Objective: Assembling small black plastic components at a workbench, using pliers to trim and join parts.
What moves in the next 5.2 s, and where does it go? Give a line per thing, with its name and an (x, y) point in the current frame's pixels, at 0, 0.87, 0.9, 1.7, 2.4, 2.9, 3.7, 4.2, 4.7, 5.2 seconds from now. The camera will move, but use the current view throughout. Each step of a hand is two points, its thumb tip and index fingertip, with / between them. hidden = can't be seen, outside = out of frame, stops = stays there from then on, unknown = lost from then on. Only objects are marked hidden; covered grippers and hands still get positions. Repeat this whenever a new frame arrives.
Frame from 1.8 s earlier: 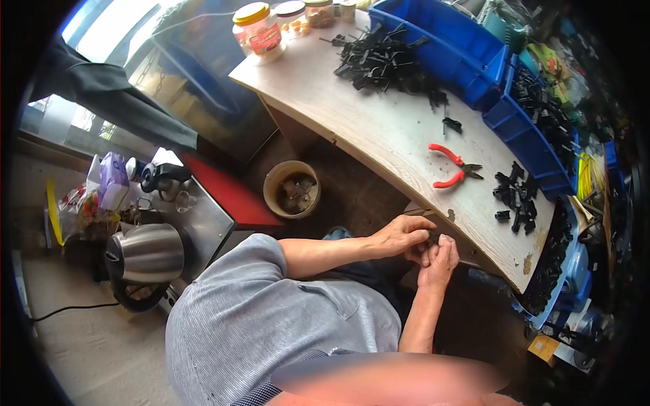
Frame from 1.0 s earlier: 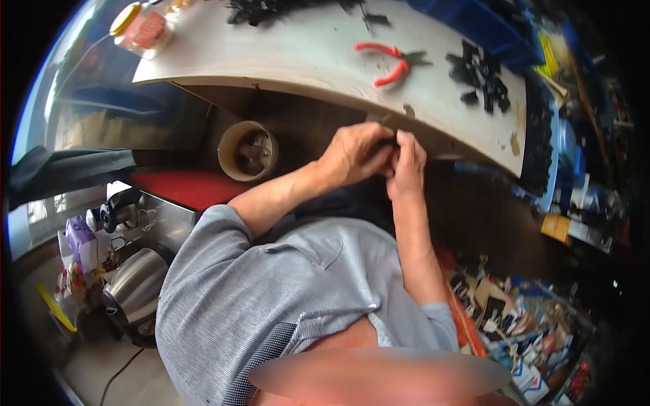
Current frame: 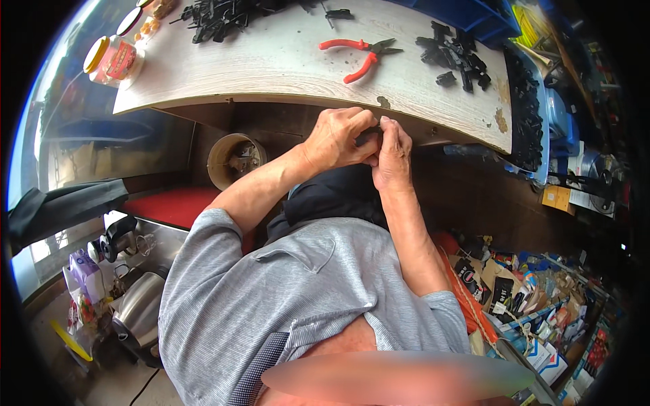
small black plastic component: (376, 131) (482, 67) (482, 66) hidden hidden hidden hidden hidden hidden hidden
small black plastic component: (339, 14) (347, 3) (346, 2) (395, 99) (367, 128) (374, 133) (371, 146) (383, 135) (381, 136) (364, 141)
left hand: (372, 138)/(370, 126) (345, 7)/(338, 3) (344, 7)/(337, 2) (389, 108)/(382, 99) (351, 109)/(371, 115) (362, 132)/(368, 131) (367, 139)/(367, 144) (370, 154)/(378, 130) (376, 146)/(380, 129) (361, 145)/(362, 132)
right hand: (387, 117)/(379, 129) (494, 61)/(489, 66) (493, 60)/(488, 67) (407, 92)/(404, 92) (379, 119)/(381, 124) (374, 137)/(376, 134) (375, 142)/(376, 147) (394, 126)/(389, 137) (387, 123)/(385, 136) (374, 122)/(367, 134)

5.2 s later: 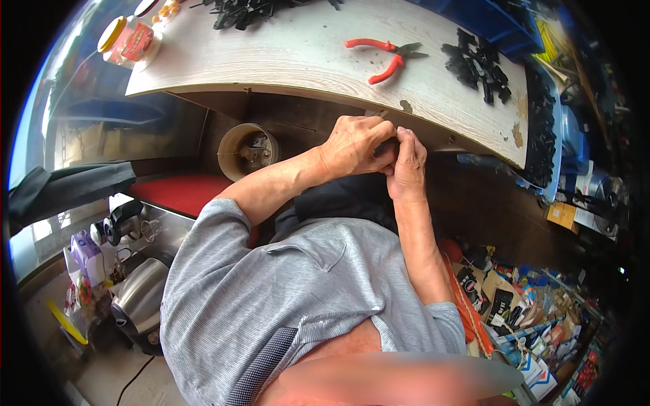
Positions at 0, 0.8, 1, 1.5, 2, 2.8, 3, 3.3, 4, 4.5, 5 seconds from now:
small black plastic component: (391, 143) (472, 75) (472, 74) (472, 74) hidden hidden hidden hidden hidden hidden hidden
small black plastic component: hidden hidden hidden (312, 14) (337, 6) (395, 126) (382, 136) (371, 147) (344, 174) (338, 176) (328, 180)
left hand: (388, 147)/(391, 134) (297, 2)/outside (303, 17)/outside (304, 25)/(303, 11) (324, 20)/(325, 3) (373, 126)/(385, 97) (364, 123)/(364, 104) (356, 130)/(366, 126) (333, 169)/(343, 167) (327, 172)/(339, 173) (329, 173)/(326, 178)
right hand: (403, 126)/(394, 137) (485, 76)/(483, 93) (486, 74)/(483, 83) (486, 81)/(485, 91) (482, 81)/(476, 90) (412, 113)/(409, 120) (401, 123)/(400, 126) (383, 134)/(384, 138) (340, 176)/(345, 176) (338, 179)/(337, 176) (331, 177)/(332, 187)

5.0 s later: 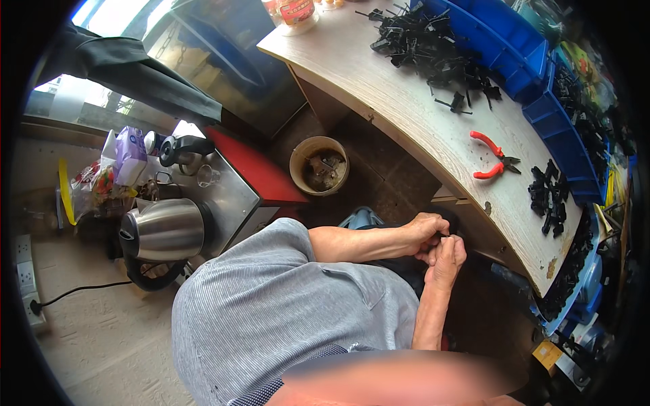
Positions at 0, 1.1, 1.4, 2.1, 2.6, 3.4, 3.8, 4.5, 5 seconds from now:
small black plastic component: (444, 234) (476, 223) (485, 236) (491, 232) (500, 229) (493, 231) (481, 232) (479, 228) (493, 227)
left hand: (445, 230)/(441, 232) (466, 231)/(480, 217) (478, 241)/(490, 232) (486, 234)/(494, 227) (493, 234)/(502, 226) (488, 230)/(486, 233) (477, 224)/(477, 236) (475, 221)/(475, 234) (491, 234)/(491, 225)
right hand: (448, 234)/(445, 242) (486, 217)/(478, 220) (494, 229)/(487, 234) (500, 228)/(489, 225) (509, 228)/(503, 233) (502, 233)/(494, 240) (494, 230)/(486, 238) (492, 226)/(483, 232) (502, 229)/(495, 235)

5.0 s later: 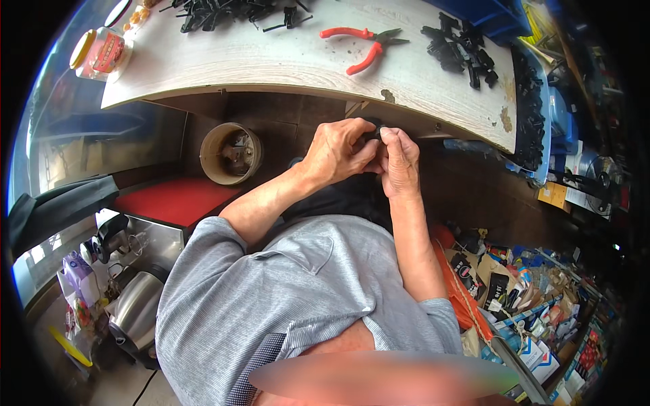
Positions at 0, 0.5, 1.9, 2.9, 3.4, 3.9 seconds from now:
red-handled pliers: (370, 43) (375, 40) (388, 52) stops
small black plastic component: (373, 133) (445, 87) hidden hidden hidden hidden
small black plastic component: (291, 16) (291, 16) (376, 112) (367, 139) (370, 135) (369, 158)
left hand: (374, 143)/(370, 132) (366, 55)/(354, 25) (362, 100)/(372, 98) (359, 137)/(354, 143) (346, 144)/(358, 132) (333, 211)/(336, 174)
right hand: (388, 128)/(383, 140) (459, 84)/(457, 113) (397, 113)/(394, 111) (366, 142)/(366, 148) (375, 131)/(370, 139) (357, 154)/(354, 169)

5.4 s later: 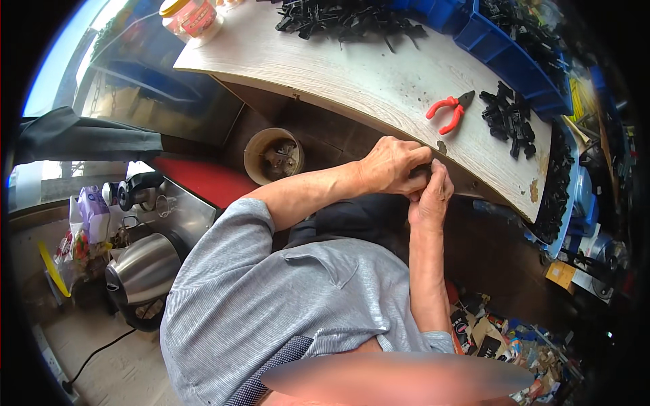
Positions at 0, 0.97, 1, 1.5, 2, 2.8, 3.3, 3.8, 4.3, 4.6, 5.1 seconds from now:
small black plastic component: (424, 171) (520, 135) (521, 135) hidden hidden hidden hidden hidden hidden hidden hidden
small black plastic component: hidden hidden hidden (392, 50) (449, 138) (447, 166) (442, 170) (434, 173) (434, 174) (427, 176) (434, 173)
left hand: (422, 175)/(419, 163) (370, 45)/(381, 34) (369, 44)/(380, 34) (384, 64)/(391, 50) (439, 140)/(445, 131) (447, 161)/(461, 153) (440, 150)/(445, 147) (434, 156)/(439, 158) (429, 169)/(432, 171) (424, 172)/(419, 174) (427, 171)/(433, 169)
right hand: (438, 158)/(428, 166) (526, 140)/(520, 145) (525, 140)/(520, 146) (512, 131)/(508, 140) (471, 145)/(458, 154) (462, 165)/(453, 169) (445, 172)/(444, 169) (438, 174)/(439, 173) (434, 176)/(434, 178) (428, 177)/(428, 181) (445, 173)/(441, 178)

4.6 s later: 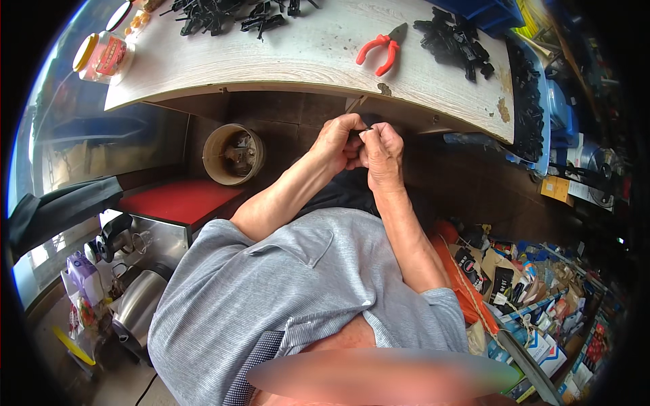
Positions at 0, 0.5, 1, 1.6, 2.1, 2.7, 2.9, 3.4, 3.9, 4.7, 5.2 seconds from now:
small black plastic component: (365, 129) (370, 124) (371, 128) (368, 134) (356, 135) (400, 88) (458, 46) (467, 46) hidden hidden hidden
small black plastic component: hidden hidden hidden hidden hidden hidden hidden (221, 26) (247, 23) (277, 39) (277, 39)
left hand: (359, 126)/(354, 131) (359, 124)/(368, 120) (360, 149)/(366, 124) (364, 144)/(365, 126) (357, 140)/(355, 127) (236, 45)/(233, 21) (235, 29)/(236, 10) (230, 28)/(232, 13) (247, 59)/(241, 41) (260, 54)/(256, 48) (246, 37)/(255, 36)
right hand: (364, 130)/(366, 135) (382, 120)/(379, 127) (381, 120)/(374, 129) (377, 120)/(373, 133) (364, 122)/(357, 132) (421, 81)/(419, 108) (470, 49)/(470, 71) (470, 56)/(468, 71) (465, 66)/(462, 75) (458, 70)/(455, 79) (420, 70)/(412, 68)

